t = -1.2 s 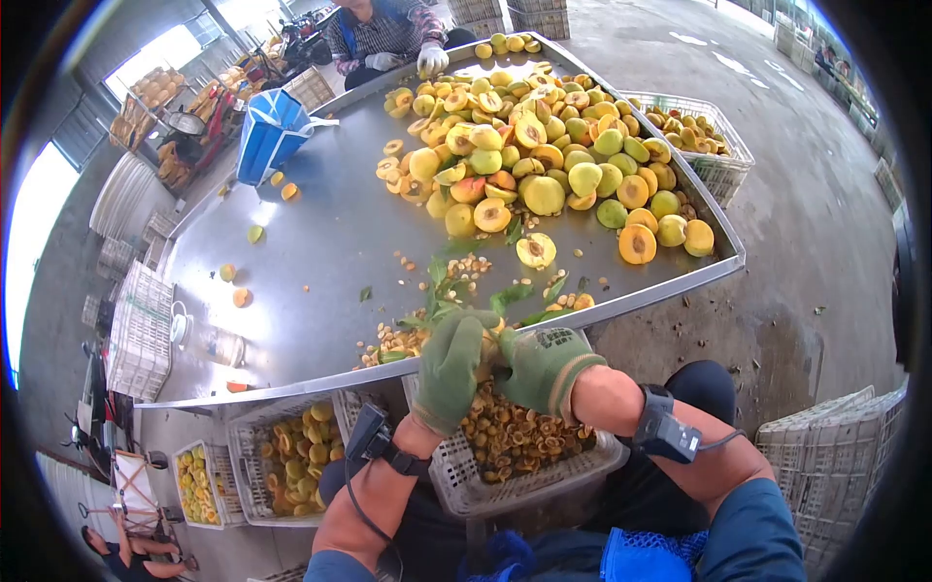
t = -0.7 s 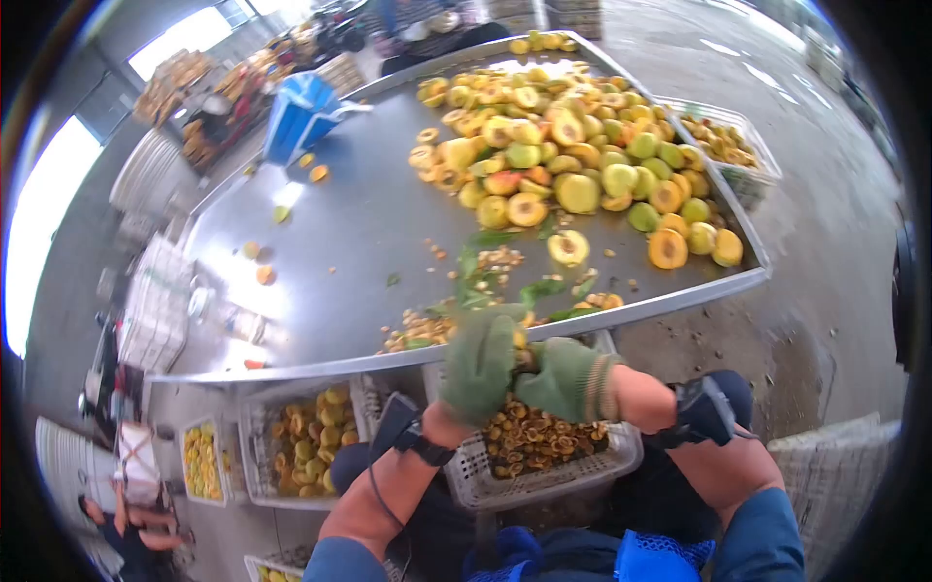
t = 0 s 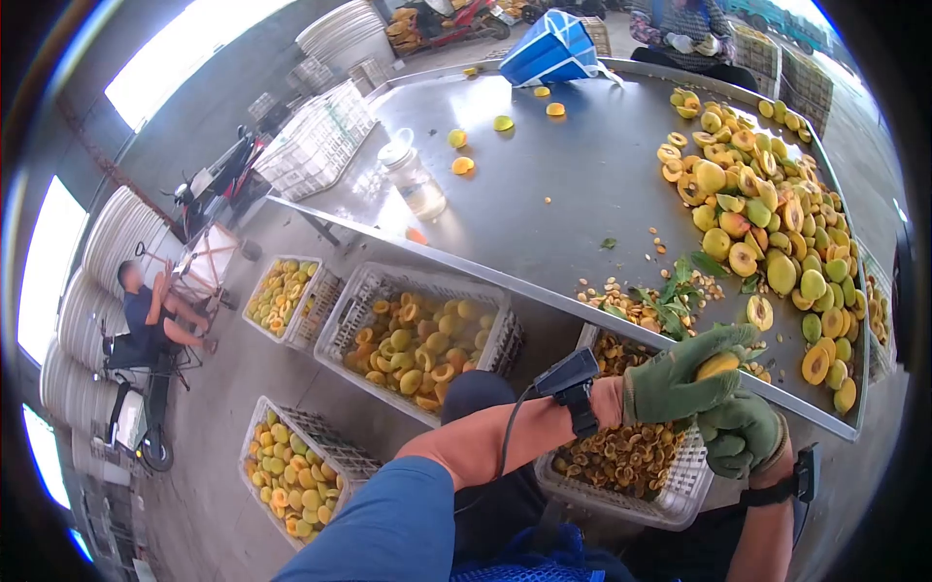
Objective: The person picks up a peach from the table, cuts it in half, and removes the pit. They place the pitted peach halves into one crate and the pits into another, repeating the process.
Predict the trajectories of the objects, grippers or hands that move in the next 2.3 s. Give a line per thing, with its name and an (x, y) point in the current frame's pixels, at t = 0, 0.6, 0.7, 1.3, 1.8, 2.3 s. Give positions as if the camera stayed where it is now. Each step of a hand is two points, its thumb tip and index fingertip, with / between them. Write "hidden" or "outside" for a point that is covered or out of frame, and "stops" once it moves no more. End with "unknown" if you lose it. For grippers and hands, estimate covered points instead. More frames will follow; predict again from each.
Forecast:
yellow peach half: (717, 367) (711, 438) (714, 447) (582, 390) hidden hidden
small metal pitting knife: hidden (711, 473) (700, 478) (679, 449) (712, 457) (804, 390)
left hand: (730, 375)/(745, 341) (725, 452)/(742, 439) (719, 449)/(740, 434) (572, 350)/(616, 365) (506, 263)/(501, 266) (771, 337)/(768, 310)
right hand: (714, 419)/(705, 420) (723, 491)/(705, 521) (714, 488)/(703, 525) (688, 431)/(650, 478) (704, 479)/(708, 462) (800, 390)/(776, 402)

